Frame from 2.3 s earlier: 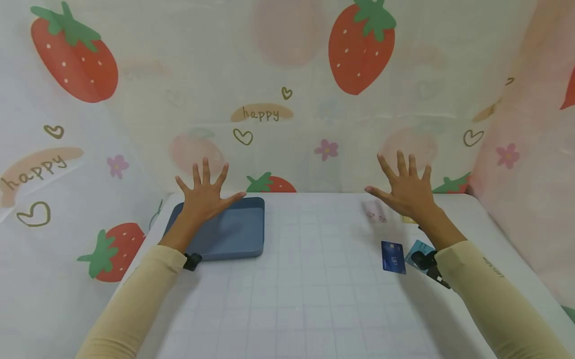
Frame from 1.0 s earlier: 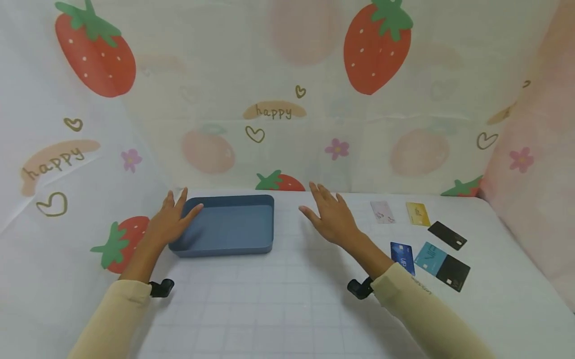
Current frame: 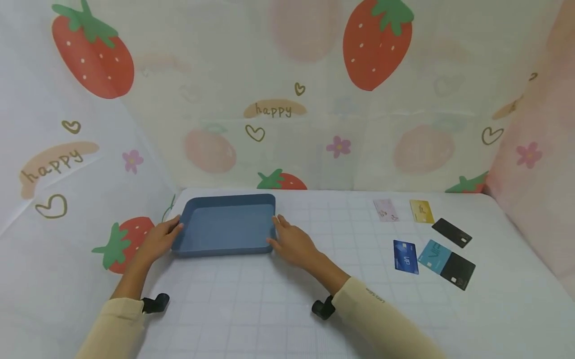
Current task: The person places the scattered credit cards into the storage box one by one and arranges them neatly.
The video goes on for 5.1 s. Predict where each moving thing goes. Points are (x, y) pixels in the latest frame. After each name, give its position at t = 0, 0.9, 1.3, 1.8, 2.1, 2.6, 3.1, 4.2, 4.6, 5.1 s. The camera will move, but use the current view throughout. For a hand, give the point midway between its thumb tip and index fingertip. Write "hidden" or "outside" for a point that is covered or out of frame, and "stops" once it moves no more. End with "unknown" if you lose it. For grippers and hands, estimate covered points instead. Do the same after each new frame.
blue rectangular tray: (226, 225) (241, 226) (258, 228) (282, 231) (301, 230) (317, 230) (322, 229) stops
left hand: (186, 217) (198, 218) (214, 219) (237, 219) (253, 218) (268, 218) (272, 216) stops
right hand: (268, 225) (283, 231) (300, 235) (325, 236) (343, 235) (359, 234) (363, 234) (367, 233) (387, 223) (420, 214)

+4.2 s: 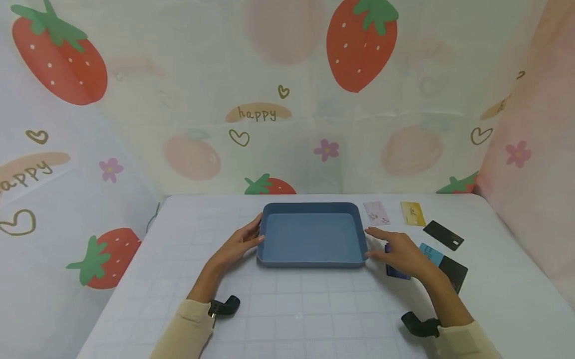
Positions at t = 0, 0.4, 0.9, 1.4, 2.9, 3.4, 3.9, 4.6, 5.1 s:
black credit card: (443, 235) (443, 235) (443, 235) (443, 235) (441, 237) (444, 237) (444, 238) (444, 233) (439, 223)
right hand: (357, 238) (377, 228) (410, 217) (434, 226) (438, 240) (442, 239) (442, 237) (444, 229) (438, 219)

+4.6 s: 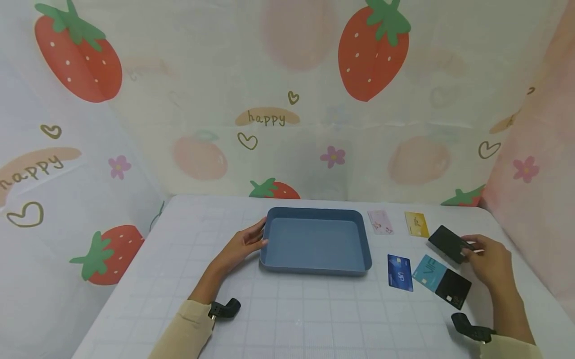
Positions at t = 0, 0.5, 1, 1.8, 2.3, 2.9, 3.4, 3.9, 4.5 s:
black credit card: (449, 244) (444, 234) (425, 229) (408, 229) (388, 235) (375, 240) (373, 242) (357, 242) (340, 239)
right hand: (449, 240) (443, 230) (425, 224) (409, 222) (390, 226) (378, 232) (374, 232) (360, 232) (343, 228)

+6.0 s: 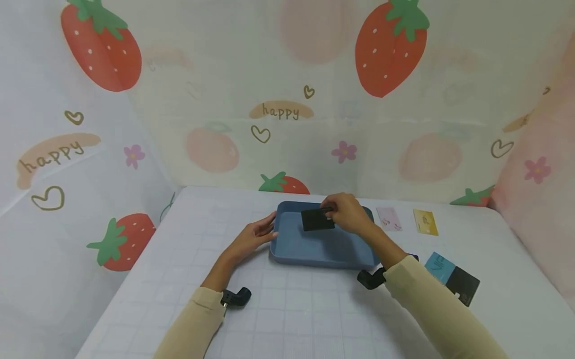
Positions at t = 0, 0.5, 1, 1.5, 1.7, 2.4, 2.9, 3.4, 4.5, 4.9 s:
black credit card: (318, 219) (307, 219) (300, 220) (297, 223) stops
right hand: (318, 211) (308, 209) (301, 210) (299, 212) (298, 212) (298, 212) (298, 213) (298, 213) (309, 209) (327, 213)

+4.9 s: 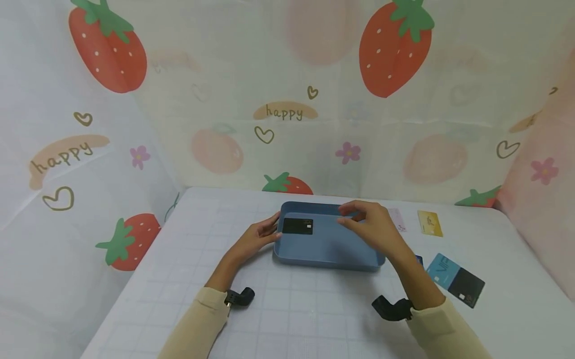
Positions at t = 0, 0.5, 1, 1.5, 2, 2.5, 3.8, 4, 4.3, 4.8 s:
right hand: (331, 214) (361, 216) (389, 220) (403, 228) (401, 235) (402, 240) (392, 257) (391, 260) stops

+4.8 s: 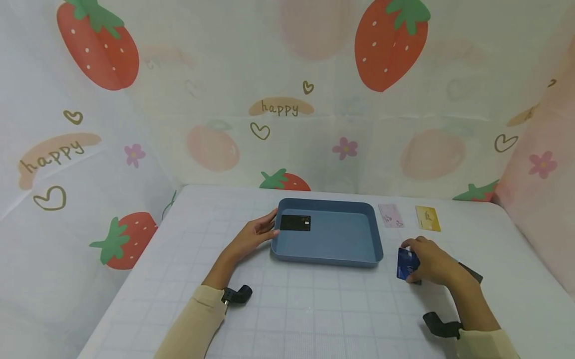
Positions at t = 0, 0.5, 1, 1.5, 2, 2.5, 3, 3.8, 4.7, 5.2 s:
dark blue credit card: (409, 264) (409, 265) (409, 265) (411, 267) (412, 269) (411, 270) (410, 271) (406, 271) (402, 266) (397, 261)
right hand: (391, 259) (393, 257) (394, 258) (396, 253) (400, 252) (403, 249) (402, 249) (399, 248) (394, 245) (391, 242)

